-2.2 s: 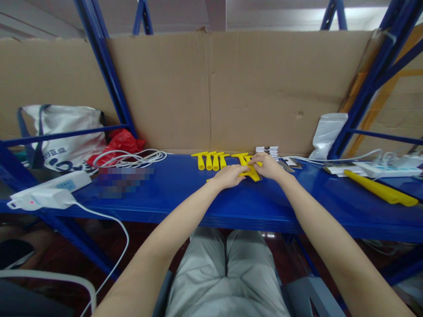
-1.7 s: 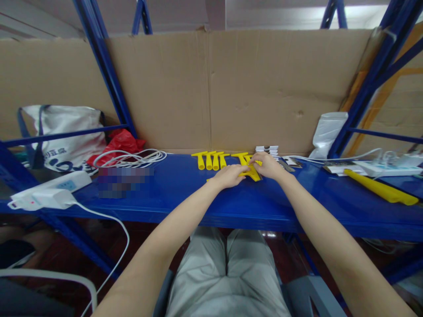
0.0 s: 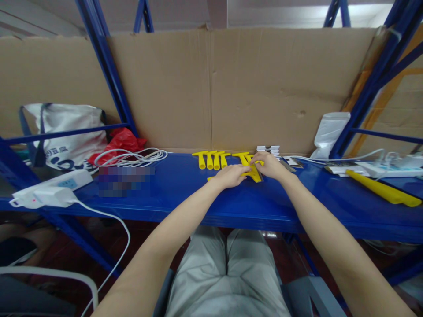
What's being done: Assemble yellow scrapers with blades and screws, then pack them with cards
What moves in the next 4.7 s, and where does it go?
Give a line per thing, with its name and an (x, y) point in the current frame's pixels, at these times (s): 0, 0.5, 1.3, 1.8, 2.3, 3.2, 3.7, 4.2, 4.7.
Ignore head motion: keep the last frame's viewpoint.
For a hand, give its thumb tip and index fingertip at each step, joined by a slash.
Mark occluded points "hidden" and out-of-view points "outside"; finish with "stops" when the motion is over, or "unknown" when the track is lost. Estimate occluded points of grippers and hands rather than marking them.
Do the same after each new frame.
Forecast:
left hand: (245, 177)/(251, 171) (242, 171)/(246, 166) (245, 170)/(248, 164) (241, 172)/(247, 158) (237, 173)/(245, 159) (238, 172)/(245, 156) (237, 171)/(245, 157) (240, 173)/(249, 159) (242, 177)/(252, 163)
right hand: (257, 162)/(249, 165) (254, 161)/(252, 164) (250, 161)/(249, 163) (249, 163)/(250, 166) (246, 164)/(251, 169) (248, 163)/(246, 163) (248, 164)/(248, 164) (254, 158)/(254, 161) (284, 163)/(288, 158)

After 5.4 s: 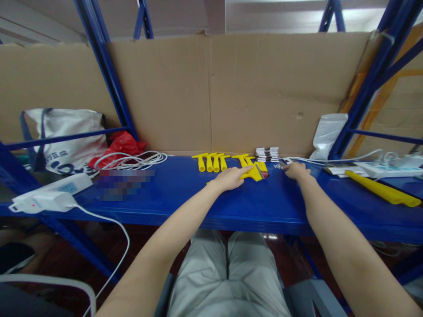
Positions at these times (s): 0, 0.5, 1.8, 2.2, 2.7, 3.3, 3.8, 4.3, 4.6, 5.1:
yellow scraper: (245, 174) (245, 175) (230, 167) (225, 170) (230, 173) (230, 174) (230, 174) (230, 173) (226, 170) (226, 170)
left hand: (242, 179)/(251, 165) (242, 180)/(251, 166) (238, 167)/(243, 155) (236, 166)/(232, 163) (242, 169)/(239, 167) (245, 172)/(242, 168) (246, 171)/(242, 167) (244, 168)/(239, 165) (237, 162)/(231, 160) (235, 162)/(231, 160)
right hand: (285, 171)/(282, 168) (287, 170)/(284, 170) (281, 168)/(278, 168) (264, 161)/(261, 162) (251, 163)/(249, 164) (249, 163)/(248, 164) (247, 160)/(249, 159) (246, 160)/(249, 154) (249, 171)/(251, 166) (258, 178)/(259, 174)

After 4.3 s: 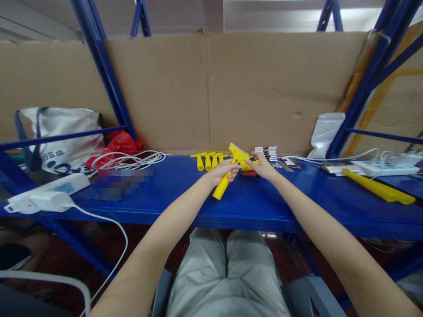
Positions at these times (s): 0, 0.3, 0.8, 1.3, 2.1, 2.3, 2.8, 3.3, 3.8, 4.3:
red and black screwdriver: (250, 173) (250, 173) (251, 173) (251, 173) (263, 156) (270, 151) (272, 148) (273, 148) (273, 148) (270, 146)
left hand: (243, 167)/(237, 164) (235, 161)/(230, 159) (234, 162)/(229, 159) (234, 161)/(229, 159) (234, 162)/(229, 159) (235, 165)/(229, 162) stops
right hand: (244, 160)/(247, 153) (247, 170)/(249, 165) (257, 177)/(258, 173) (257, 177)/(257, 174) (270, 137)/(272, 147) (284, 131)/(282, 142) (293, 133)/(285, 143) (294, 132)/(288, 141) (294, 131)/(291, 144) (286, 133)/(284, 140)

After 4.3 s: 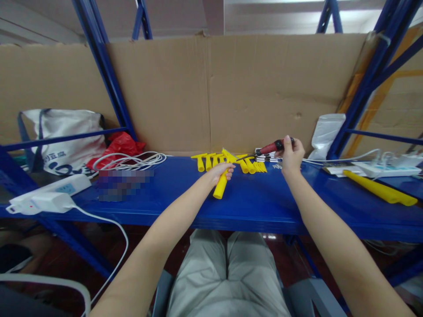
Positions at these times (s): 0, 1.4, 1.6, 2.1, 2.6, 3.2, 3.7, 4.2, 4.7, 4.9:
red and black screwdriver: (270, 148) (261, 150) stops
right hand: (286, 134)/(285, 141) (275, 136)/(278, 147) (275, 138)/(278, 147) (276, 137)/(279, 147) (275, 138)/(274, 145) (276, 137)/(279, 147) (275, 137)/(278, 148) (276, 138)/(276, 145) (277, 137)/(281, 146) (277, 137)/(281, 146)

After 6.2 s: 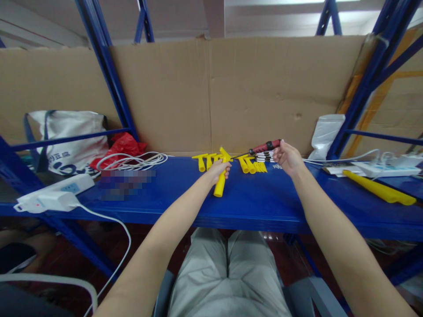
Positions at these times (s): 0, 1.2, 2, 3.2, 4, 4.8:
red and black screwdriver: (263, 148) (263, 149) (263, 148) (263, 151) (269, 150) (264, 160)
right hand: (278, 134)/(279, 146) (278, 137)/(282, 147) (277, 138)/(280, 145) (277, 137)/(276, 143) (285, 136)/(286, 145) (275, 146)/(281, 150)

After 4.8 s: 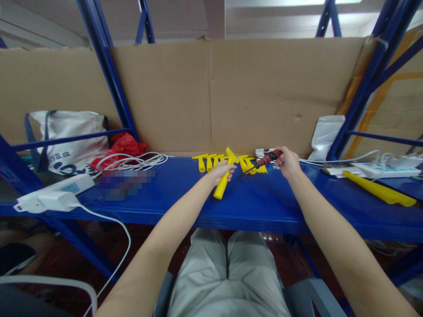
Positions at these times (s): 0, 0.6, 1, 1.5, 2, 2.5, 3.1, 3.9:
red and black screwdriver: (264, 161) (250, 174) stops
right hand: (275, 146)/(281, 150) (260, 168)/(260, 173) (260, 170)/(261, 176) (268, 164)/(266, 167) (282, 172)/(277, 167) (276, 170)/(271, 167) (276, 171)/(273, 171) (276, 172)/(273, 173)

